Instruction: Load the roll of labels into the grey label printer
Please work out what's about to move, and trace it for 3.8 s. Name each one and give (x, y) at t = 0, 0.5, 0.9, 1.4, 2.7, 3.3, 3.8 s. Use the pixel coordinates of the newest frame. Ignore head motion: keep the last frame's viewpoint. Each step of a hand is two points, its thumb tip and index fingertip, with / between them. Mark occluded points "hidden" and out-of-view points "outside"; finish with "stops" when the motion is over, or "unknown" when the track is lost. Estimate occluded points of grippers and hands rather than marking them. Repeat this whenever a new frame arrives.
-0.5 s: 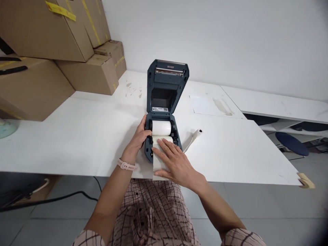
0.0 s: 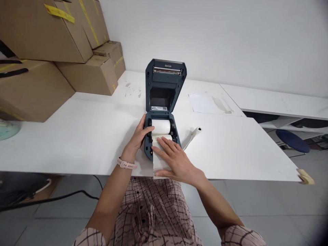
grey label printer: (162, 120) (162, 122) (164, 134) stops
left hand: (154, 126)/(150, 112) (164, 155)/(165, 147) (135, 145)/(131, 131) (153, 142)/(147, 129) (163, 166)/(153, 177) (157, 156)/(144, 137) (156, 157)/(144, 137)
right hand: (155, 179)/(151, 149) (186, 63)/(173, 64) (185, 129)/(171, 122) (177, 140)/(181, 128) (177, 143)/(183, 129) (158, 153)/(157, 143) (181, 152)/(184, 137)

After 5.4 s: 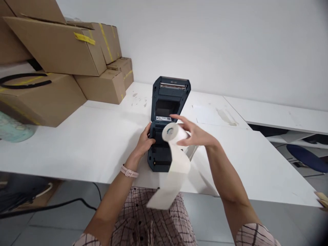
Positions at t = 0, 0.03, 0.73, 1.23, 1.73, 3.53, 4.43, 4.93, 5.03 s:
grey label printer: (164, 133) (164, 134) (165, 134) (166, 134) (166, 132) (168, 144) stops
wide white label roll: (174, 135) (179, 132) (191, 131) stops
small narrow label roll: (203, 143) (203, 143) (203, 143) (192, 138) (162, 142) hidden hidden hidden hidden
left hand: (155, 141)/(152, 121) (155, 141)/(152, 121) (154, 141)/(151, 122) (155, 142)/(151, 122) (155, 142)/(152, 122) (144, 124)/(149, 119) (158, 152)/(151, 140) (170, 173)/(165, 188) (170, 175)/(165, 190)
right hand: (175, 142)/(170, 115) (180, 140)/(175, 112) (201, 136)/(199, 119) (191, 145)/(181, 136) (162, 145)/(157, 139) (188, 139)/(179, 126) (177, 154)/(183, 140) (177, 154)/(182, 142) (178, 155)/(187, 140)

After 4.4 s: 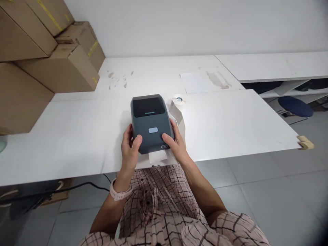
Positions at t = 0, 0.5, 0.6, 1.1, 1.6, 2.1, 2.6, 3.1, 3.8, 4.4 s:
grey label printer: (151, 124) (150, 126) (151, 126) (148, 126) (148, 121) (150, 112) (151, 114) (149, 115) (151, 115) (150, 112)
wide white label roll: (178, 104) (178, 104) (178, 104) (178, 104) (178, 104) (178, 104) (178, 104) (178, 104) (177, 100) (148, 120)
small narrow label roll: hidden hidden hidden hidden (149, 124) (148, 123) (174, 126) (189, 116) stops
left hand: (141, 136)/(133, 125) (157, 153)/(156, 167) (158, 155)/(156, 169) (145, 148)/(130, 132) (136, 118)/(125, 102) (142, 123)/(133, 105) (139, 125)/(129, 106) (139, 125)/(130, 106) (139, 125)/(131, 106) (139, 126)/(128, 107)
right hand: (161, 134)/(168, 118) (162, 134)/(168, 119) (163, 134)/(171, 117) (150, 147)/(149, 133) (171, 98)/(176, 69) (149, 116)/(146, 116) (180, 131)/(168, 121) (190, 119)/(188, 109) (175, 93)/(170, 91) (143, 130)/(138, 119)

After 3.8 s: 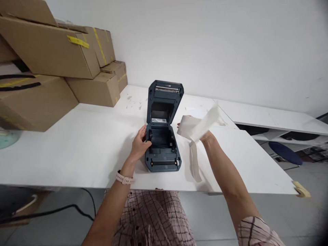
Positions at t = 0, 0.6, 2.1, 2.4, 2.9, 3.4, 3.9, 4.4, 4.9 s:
grey label printer: (162, 135) (162, 133) (162, 133) (164, 143) stops
wide white label roll: (188, 127) (160, 138) stops
left hand: (151, 142)/(147, 125) (150, 142)/(144, 124) (140, 128)/(145, 126) (139, 131)/(141, 124) (158, 153)/(149, 138) (166, 181)/(161, 190) (158, 180)/(155, 188) (165, 169)/(143, 149) (150, 166)/(145, 147)
right hand: (187, 121)/(182, 119) (155, 147)/(150, 137) unknown

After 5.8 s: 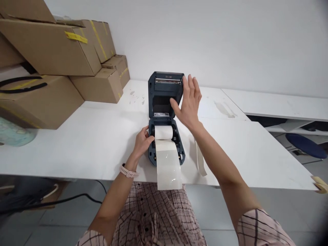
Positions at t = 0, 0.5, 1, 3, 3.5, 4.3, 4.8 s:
grey label printer: (166, 126) (166, 127) (164, 129) (166, 128) (165, 128) (166, 138) (166, 139)
wide white label roll: (163, 133) (163, 134) (191, 126) stops
small narrow label roll: (200, 135) (200, 135) (200, 135) (164, 139) stops
right hand: (170, 100)/(177, 81) (162, 142)/(154, 123) (190, 127)/(189, 114) (167, 167)/(159, 161) (185, 67)/(180, 66) (178, 148)/(185, 134) (177, 149)/(183, 135)

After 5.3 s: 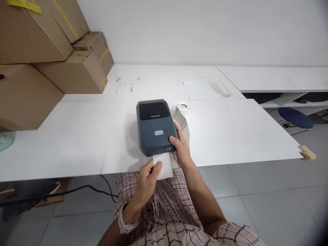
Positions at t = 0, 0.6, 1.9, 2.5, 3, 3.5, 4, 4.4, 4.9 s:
grey label printer: (157, 126) (156, 126) (156, 115) (155, 116) (154, 118) (154, 118) (155, 117) (155, 117) (154, 115)
wide white label roll: (182, 110) (182, 110) (182, 110) (182, 110) (182, 110) (182, 110) (155, 117) (149, 122) (145, 119)
small narrow label roll: (156, 127) (156, 127) (156, 127) (197, 123) (199, 123) (195, 125) stops
left hand: (161, 160)/(158, 172) (141, 156)/(136, 144) (149, 125)/(137, 109) (145, 127)/(136, 109) stops

